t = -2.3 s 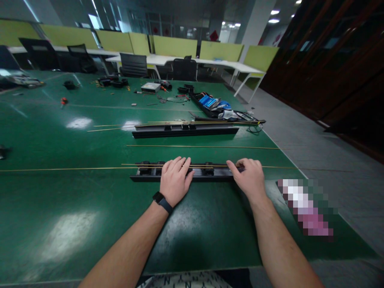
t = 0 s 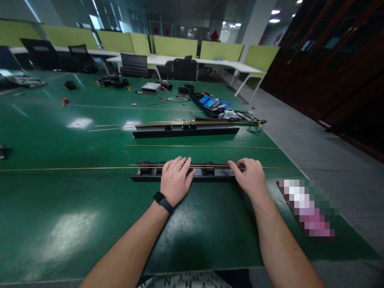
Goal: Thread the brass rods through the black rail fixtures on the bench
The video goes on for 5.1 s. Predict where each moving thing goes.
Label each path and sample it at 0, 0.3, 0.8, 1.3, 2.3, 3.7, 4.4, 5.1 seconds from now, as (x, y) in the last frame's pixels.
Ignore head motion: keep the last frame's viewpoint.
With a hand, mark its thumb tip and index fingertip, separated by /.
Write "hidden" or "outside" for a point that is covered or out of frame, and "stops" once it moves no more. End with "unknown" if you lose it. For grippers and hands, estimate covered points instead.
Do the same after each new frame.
thin brass rod: (235, 166) (236, 166) (239, 166) (240, 166) (243, 166) (246, 166) stops

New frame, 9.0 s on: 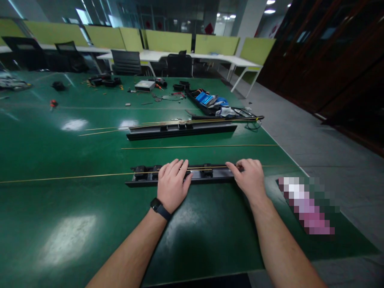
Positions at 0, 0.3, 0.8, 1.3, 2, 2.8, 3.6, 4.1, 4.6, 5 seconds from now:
thin brass rod: (251, 166) (251, 165) (252, 165) (253, 167) (255, 166) (255, 167) (256, 167) (258, 168) stops

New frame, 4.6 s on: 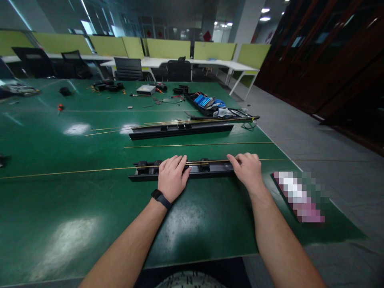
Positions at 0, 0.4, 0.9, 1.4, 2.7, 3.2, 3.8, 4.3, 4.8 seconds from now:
thin brass rod: (253, 160) (254, 161) (254, 160) (256, 160) (263, 160) (272, 160) (238, 142) (196, 145) (181, 147)
right hand: (229, 156)/(234, 163) (224, 159)/(234, 164) (226, 158)/(233, 164) (231, 156)/(238, 164) (248, 156)/(253, 163) (259, 156)/(264, 163) (218, 136)/(223, 141) (163, 144)/(171, 145) (156, 148)/(156, 146)

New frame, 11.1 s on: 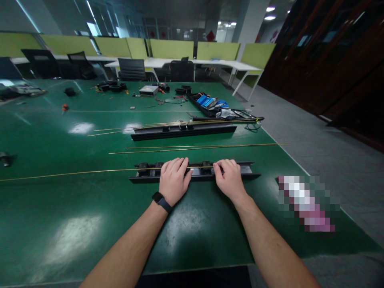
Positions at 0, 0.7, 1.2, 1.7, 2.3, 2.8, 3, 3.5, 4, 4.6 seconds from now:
thin brass rod: (97, 171) (99, 171) (99, 172) (99, 172) (101, 171) (102, 172) (102, 171) (104, 171) (105, 171) (107, 171)
right hand: (215, 164)/(216, 170) (216, 164)/(216, 169) (216, 164)/(216, 169) (218, 163)/(218, 168) (217, 164)/(218, 166) (219, 162)/(221, 168) (222, 162)/(224, 168) (217, 164)/(218, 168) (222, 163)/(223, 168) (223, 162)/(224, 168)

